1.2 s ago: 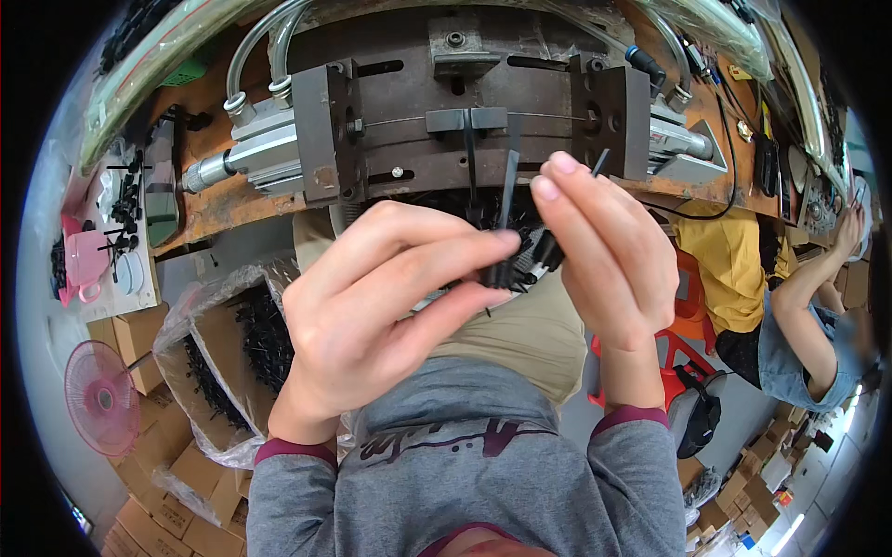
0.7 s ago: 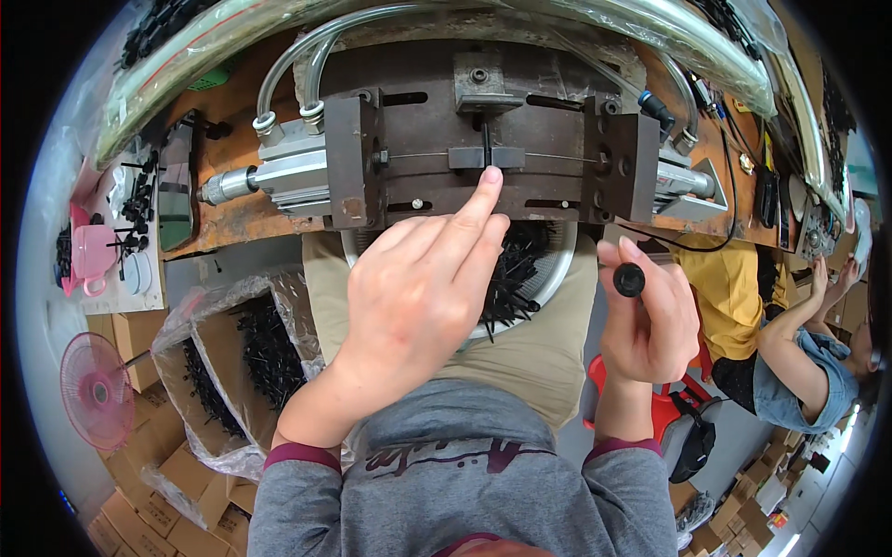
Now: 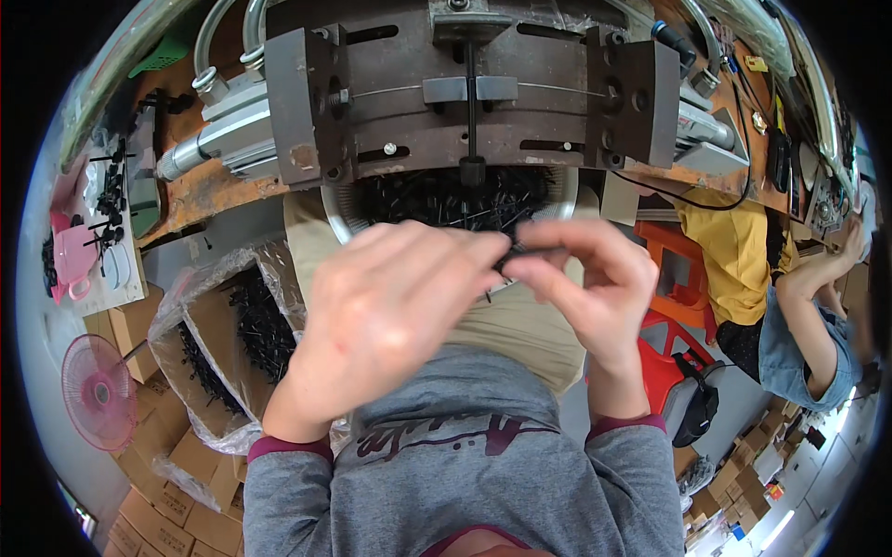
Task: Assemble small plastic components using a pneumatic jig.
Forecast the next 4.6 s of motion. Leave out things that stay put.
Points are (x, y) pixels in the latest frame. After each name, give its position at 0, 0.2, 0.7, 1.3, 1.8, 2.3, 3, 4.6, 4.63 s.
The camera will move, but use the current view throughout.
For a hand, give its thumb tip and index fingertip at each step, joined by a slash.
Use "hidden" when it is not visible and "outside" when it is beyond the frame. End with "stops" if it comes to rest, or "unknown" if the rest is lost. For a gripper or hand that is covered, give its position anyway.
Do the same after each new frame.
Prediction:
black plastic stem with round cap: (521, 253) (408, 234) (402, 288) (479, 300) (459, 279) (397, 293) (379, 251) (439, 336) (441, 337)
left hand: (480, 280)/(487, 238) (400, 251)/(405, 232) (439, 289)/(437, 248) (457, 334)/(472, 323) (456, 306)/(447, 286) (448, 323)/(446, 257) (376, 315)/(371, 227) (422, 401)/(423, 360) (423, 403)/(426, 362)
right hand: (508, 262)/(522, 237) (479, 274)/(475, 249) (498, 252)/(498, 234) (520, 249)/(511, 247) (652, 142)/(659, 111) unknown

